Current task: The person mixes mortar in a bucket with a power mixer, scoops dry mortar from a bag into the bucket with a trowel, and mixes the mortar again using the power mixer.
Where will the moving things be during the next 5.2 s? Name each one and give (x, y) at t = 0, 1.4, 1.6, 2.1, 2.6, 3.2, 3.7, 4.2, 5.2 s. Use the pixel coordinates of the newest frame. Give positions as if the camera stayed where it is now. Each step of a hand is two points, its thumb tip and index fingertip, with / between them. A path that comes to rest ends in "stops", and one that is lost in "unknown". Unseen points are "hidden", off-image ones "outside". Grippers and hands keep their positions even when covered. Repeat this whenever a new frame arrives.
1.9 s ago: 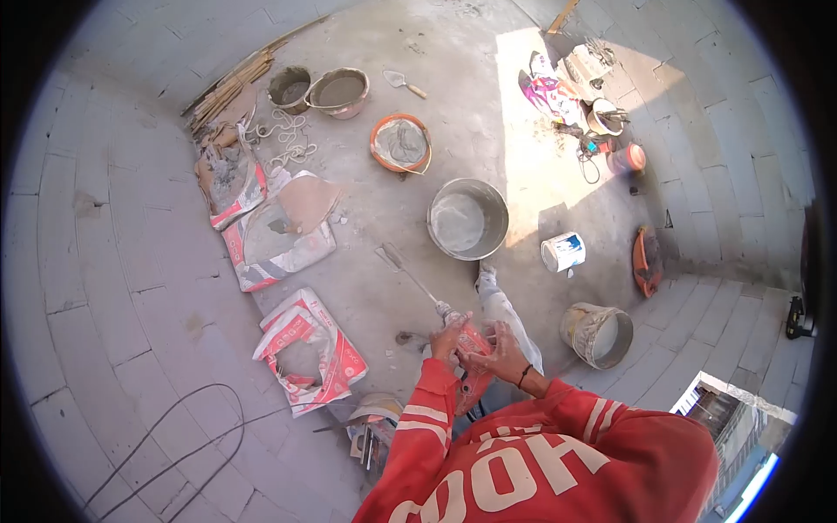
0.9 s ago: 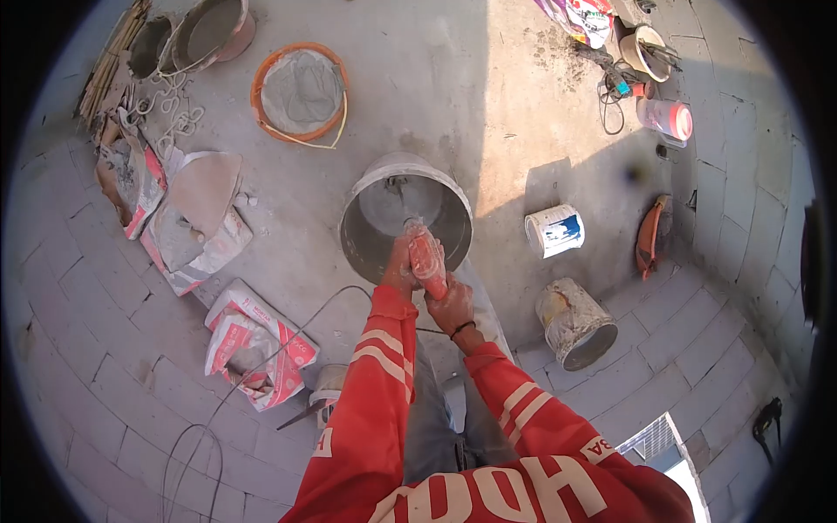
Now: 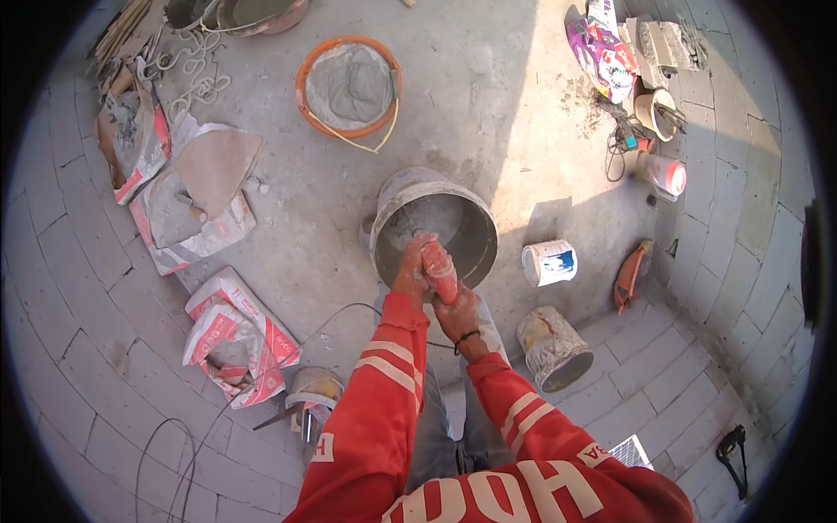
red power mixer with paddle: (434, 259) (452, 256) (447, 261) (441, 269) (441, 284) (449, 286) (447, 264) (472, 273) (467, 266)
left hand: (422, 242)/(430, 239) (441, 236)/(447, 235) (440, 243)/(444, 242) (427, 250)/(436, 250) (434, 257)/(437, 267) (444, 261)/(442, 269) (436, 247)/(444, 246) (471, 246)/(469, 257) (469, 239)/(465, 249)
right hand: (437, 296)/(444, 292) (450, 288)/(455, 285) (447, 293)/(452, 290) (444, 304)/(449, 299) (446, 315)/(451, 313) (451, 317)/(458, 315) (450, 295)/(456, 294) (469, 303)/(475, 303) (463, 297)/(469, 296)

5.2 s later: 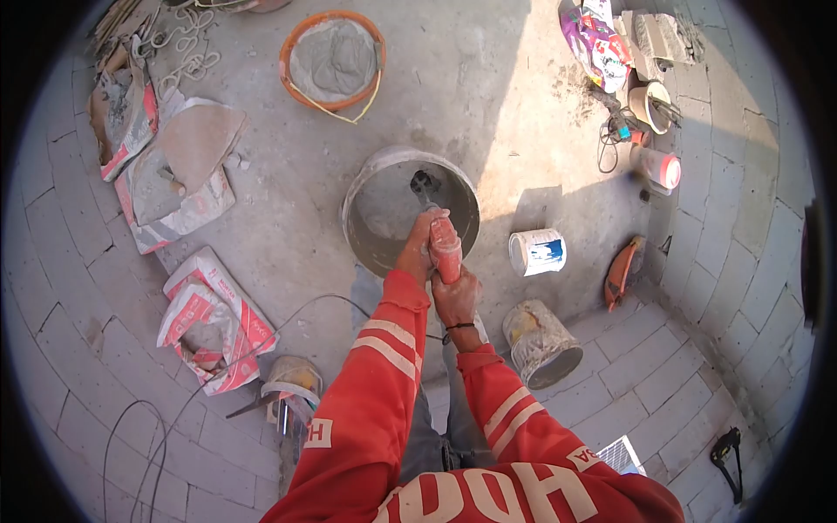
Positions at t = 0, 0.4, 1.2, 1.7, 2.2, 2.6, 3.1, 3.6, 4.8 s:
red power mixer with paddle: (443, 237) (432, 227) (414, 230) (413, 231) (403, 235) (403, 247) (405, 255) (407, 261) (424, 253)
left hand: (446, 207)/(442, 218) (421, 204)/(432, 209) (397, 208)/(413, 211) (393, 210)/(410, 209) (397, 205)/(401, 215) (397, 219)/(397, 230) (398, 231)/(401, 242) (398, 234)/(403, 243) (417, 225)/(419, 236)
right hand: (438, 270)/(445, 270) (427, 262)/(435, 262) (414, 267)/(422, 266) (413, 267)/(421, 265) (405, 270)/(412, 269) (404, 283)/(412, 282) (407, 290)/(413, 288) (410, 296)/(416, 292) (426, 285)/(434, 284)

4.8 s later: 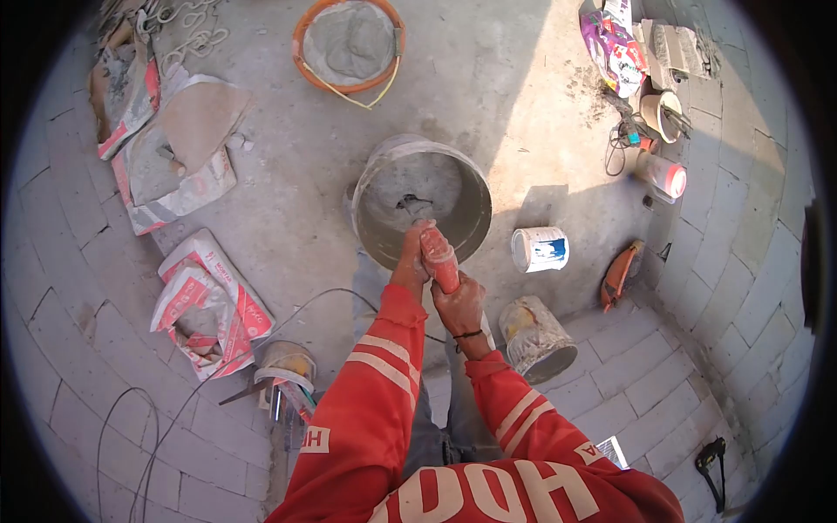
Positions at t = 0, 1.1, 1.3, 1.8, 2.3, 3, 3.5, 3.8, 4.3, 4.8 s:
red power mixer with paddle: (435, 248) (443, 233) (442, 240) (442, 231) (430, 225) (437, 229) (456, 228) (426, 218) (435, 255) (419, 218)
left hand: (429, 218)/(430, 230) (444, 203)/(444, 216) (440, 211)/(440, 221) (439, 201)/(440, 214) (419, 198)/(425, 211) (428, 199)/(431, 212) (450, 214)/(458, 206) (410, 202)/(422, 193) (428, 228)/(433, 237) (401, 195)/(415, 198)
right hand: (437, 281)/(444, 280) (436, 267)/(445, 268) (437, 274)/(446, 271) (433, 266)/(446, 265) (421, 263)/(435, 260) (425, 266)/(440, 261) (442, 266)/(458, 260) (416, 256)/(431, 253) (431, 292)/(444, 287) (413, 260)/(432, 257)

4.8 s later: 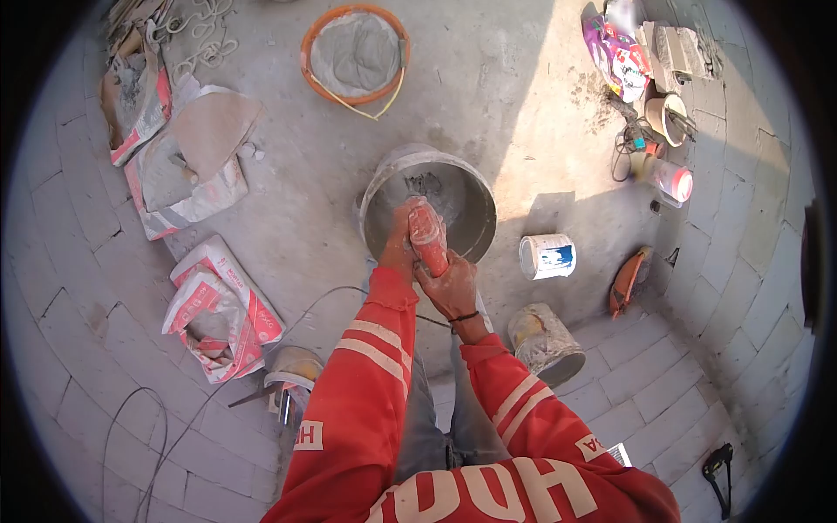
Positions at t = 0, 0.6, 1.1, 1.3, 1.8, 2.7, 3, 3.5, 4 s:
red power mixer with paddle: (424, 226) (441, 246) (454, 245) (444, 249) (445, 246) (429, 223) (462, 225) (427, 252) (461, 252)
left hand: (407, 204)/(420, 207) (438, 219)/(441, 230) (451, 215)/(452, 228) (437, 219)/(441, 231) (438, 215)/(442, 228) (419, 193)/(428, 202) (455, 200)/(462, 207) (420, 224)/(425, 238) (450, 220)/(452, 229)
right hand: (418, 267)/(437, 264) (438, 283)/(452, 281) (445, 279)/(459, 278) (441, 281)/(454, 281) (440, 281)/(453, 279) (424, 261)/(441, 260) (453, 263)/(467, 258) (424, 287)/(439, 285) (450, 282)/(464, 282)

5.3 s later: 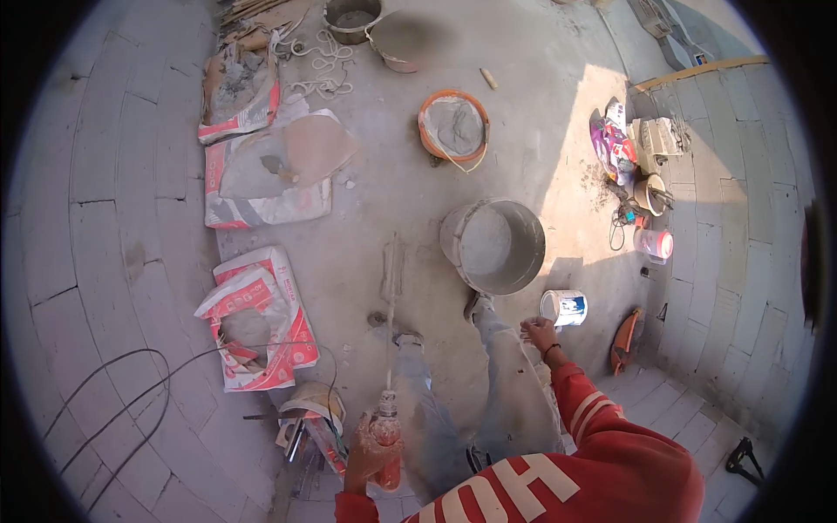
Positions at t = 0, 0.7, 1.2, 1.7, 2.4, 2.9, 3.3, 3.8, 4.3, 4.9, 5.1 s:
red power mixer with paddle: (387, 421) (282, 415) (217, 356) (174, 308) (187, 311) (193, 317) (194, 310) (190, 304) (183, 307) (199, 308) (210, 304)
large grey mixing bucket: (493, 246) (490, 246) (472, 226) (416, 204) stops
wooden-handled trowel: (281, 170) (281, 170) (281, 170) (281, 170) (281, 170) (291, 183) (286, 204) (279, 211) (264, 186) (376, 222) (416, 213)
left hand: (404, 439)/(381, 412) (294, 421)/(281, 412) (228, 362)/(224, 350) (181, 308)/(181, 302) (192, 313)/(194, 308) (198, 318)/(200, 315) (201, 310)/(201, 308) (193, 302)/(197, 306) (189, 307)/(190, 307) (204, 312)/(203, 301) (216, 311)/(216, 298)
right hand: (522, 323)/(522, 324) (483, 277)/(475, 281) (455, 242)/(449, 239) (371, 196)/(365, 209) (278, 161)/(278, 153) (287, 206)/(291, 197) (280, 218)/(286, 205) (271, 218)/(280, 201) (271, 205)/(277, 187) (374, 257)/(386, 239) (412, 249)/(426, 236)

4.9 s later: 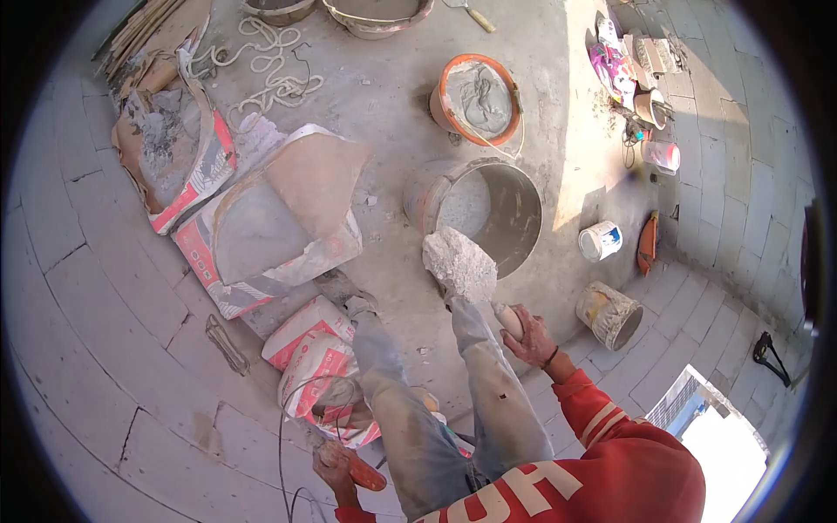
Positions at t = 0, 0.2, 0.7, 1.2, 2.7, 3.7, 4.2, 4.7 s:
red power mixer with paddle: (333, 454) (342, 443) (337, 449) (308, 446) (314, 443) (338, 451) (357, 440) (335, 439)
wooden-handled trowel: (472, 277) (491, 233) (504, 254) (289, 206) (270, 260) (455, 269) (481, 211) (447, 251)
left hand: (344, 456)/(329, 443) (354, 446)/(340, 432) (351, 451)/(338, 438) (322, 446)/(312, 438) (326, 440)/(318, 433) (349, 450)/(334, 440) (368, 443)/(356, 431) (350, 442)/(336, 432)
right hand: (502, 332)/(505, 306) (511, 285)/(519, 265) (518, 318)/(529, 296) (299, 229)/(299, 218) (281, 277)/(274, 262) (487, 319)/(487, 295) (492, 234)/(493, 233) (473, 317)/(481, 293)

